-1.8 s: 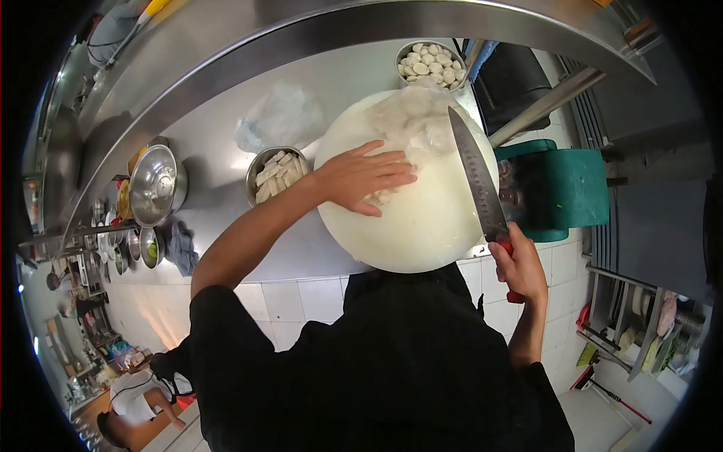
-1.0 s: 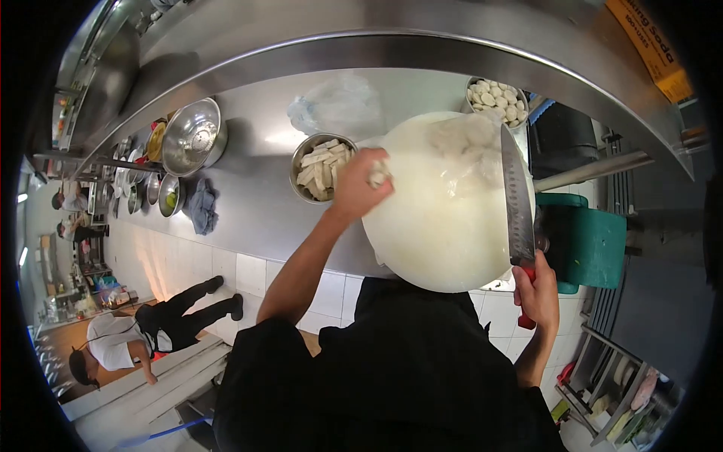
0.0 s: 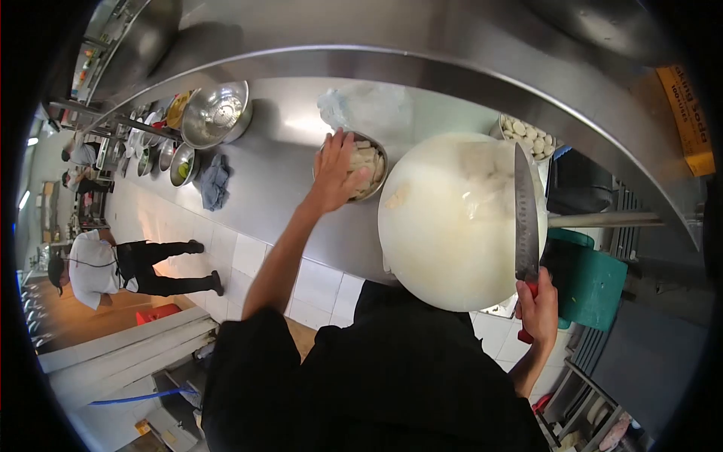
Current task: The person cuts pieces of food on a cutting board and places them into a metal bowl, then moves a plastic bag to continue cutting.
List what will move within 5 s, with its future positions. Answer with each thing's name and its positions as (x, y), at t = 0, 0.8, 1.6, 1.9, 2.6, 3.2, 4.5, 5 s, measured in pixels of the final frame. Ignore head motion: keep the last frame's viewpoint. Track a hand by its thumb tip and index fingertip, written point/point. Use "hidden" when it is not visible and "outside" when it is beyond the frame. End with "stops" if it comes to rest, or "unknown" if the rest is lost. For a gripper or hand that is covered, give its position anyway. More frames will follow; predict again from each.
red-handled chef's knife: (526, 245) (526, 243) (530, 244) (529, 245) (545, 263) (534, 271) (450, 249) (448, 248)
round pale fish cake: (478, 160) (478, 160) (478, 160) (478, 160) (478, 160) (479, 156) (414, 170) (426, 174)
left hand: (368, 173)/(352, 142) (346, 170)/(345, 157) (341, 165)/(343, 161) (349, 162)/(348, 151) (405, 164)/(409, 139) (485, 180)/(481, 148) (392, 134)/(416, 151) (405, 132)/(430, 159)
right hand: (520, 281)/(527, 277) (520, 278)/(526, 274) (522, 281)/(530, 280) (521, 281)/(531, 274) (533, 298)/(539, 300) (522, 303)/(529, 305) (452, 278)/(461, 273) (452, 277)/(458, 274)

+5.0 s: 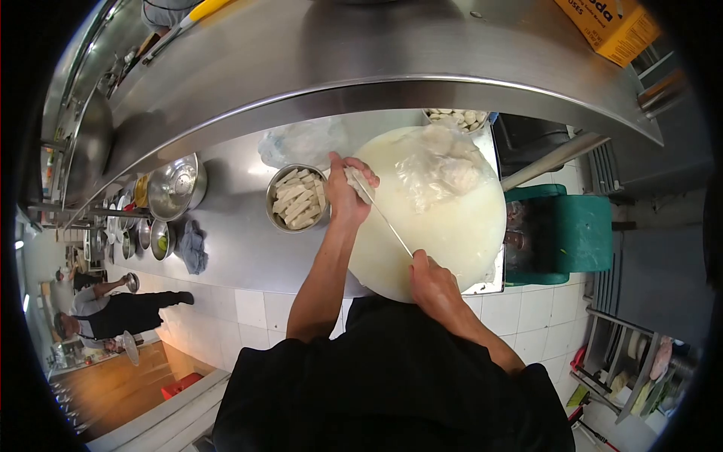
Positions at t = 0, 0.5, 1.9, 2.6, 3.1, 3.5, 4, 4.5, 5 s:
red-handled chef's knife: (403, 245) (407, 243) (434, 263) (428, 253) (448, 265) (440, 245) (440, 246) (442, 246) (447, 251)
round pale fish cake: (359, 184) (371, 186) (396, 207) (392, 207) (364, 212) (366, 219) (380, 225) (392, 238) (394, 230)
left hand: (328, 153)/(358, 169) (361, 158)/(364, 156) (385, 214)/(400, 190) (381, 211)/(392, 198) (350, 238)/(351, 207) (368, 241)/(360, 203) (389, 244)/(372, 208) (380, 265)/(388, 226) (391, 252)/(392, 229)
right hand: (416, 271)/(421, 266) (415, 269)/(423, 267) (448, 292)/(452, 286) (443, 276)/(444, 267) (470, 306)/(478, 299) (459, 280)/(468, 276) (459, 281)/(469, 277) (463, 285)/(472, 279) (466, 287)/(474, 283)

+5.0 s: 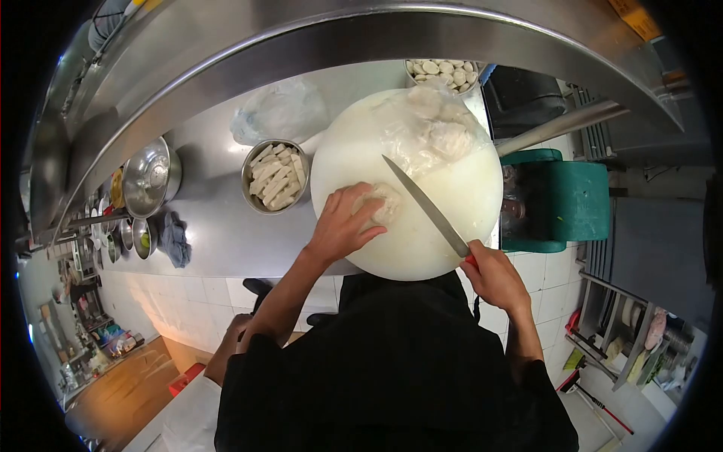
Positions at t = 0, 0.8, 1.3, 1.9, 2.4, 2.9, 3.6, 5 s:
red-handled chef's knife: (442, 224) (420, 235) (412, 235) (397, 212) (405, 240) (392, 215) (479, 213) (505, 205)
round pale fish cake: (382, 203) (384, 208) (382, 201) (382, 201) (384, 196) (386, 194) (381, 203) (272, 180)
left hand: (380, 228)/(379, 203) (373, 220)/(385, 203) (367, 220)/(379, 212) (364, 217)/(374, 208) (362, 214)/(370, 207) (361, 217)/(369, 209) (378, 224)/(403, 205) (350, 168)/(341, 140)
right hand: (464, 263)/(472, 258) (446, 276)/(446, 268) (440, 275)/(443, 269) (425, 247)/(425, 239) (435, 284)/(436, 274) (417, 248)/(422, 240) (479, 255)/(484, 250) (503, 248)/(511, 246)

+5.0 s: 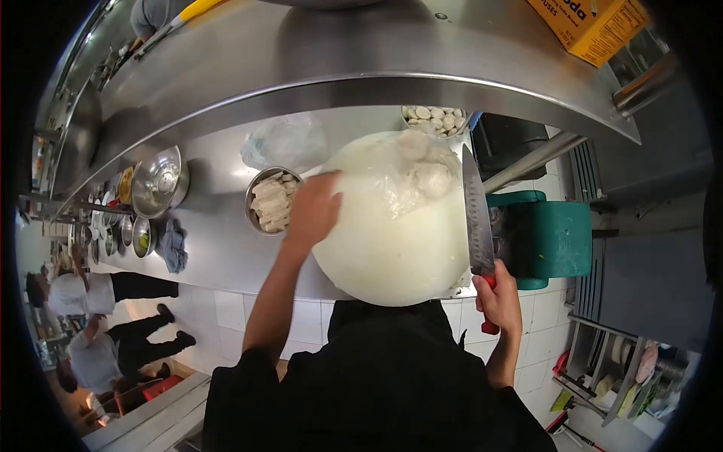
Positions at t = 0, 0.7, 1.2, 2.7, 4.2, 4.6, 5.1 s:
red-handled chef's knife: (480, 238) (484, 237) (470, 230) (372, 249) (372, 240) (376, 238) (380, 243)
round pale fish cake: (430, 179) (435, 179) (355, 183) (325, 192) (338, 192) (339, 191) (344, 198)
left hand: (342, 198)/(337, 172) (430, 186)/(427, 165) (352, 196)/(348, 172) (301, 169)/(319, 180) (324, 168)/(333, 176) (339, 184)/(343, 175) (331, 188)/(336, 175)
right hand: (477, 278)/(485, 276) (478, 277)/(486, 274) (468, 270)/(474, 262) (384, 278)/(391, 269) (390, 272)/(393, 268) (387, 269)/(394, 265) (395, 277)/(403, 274)

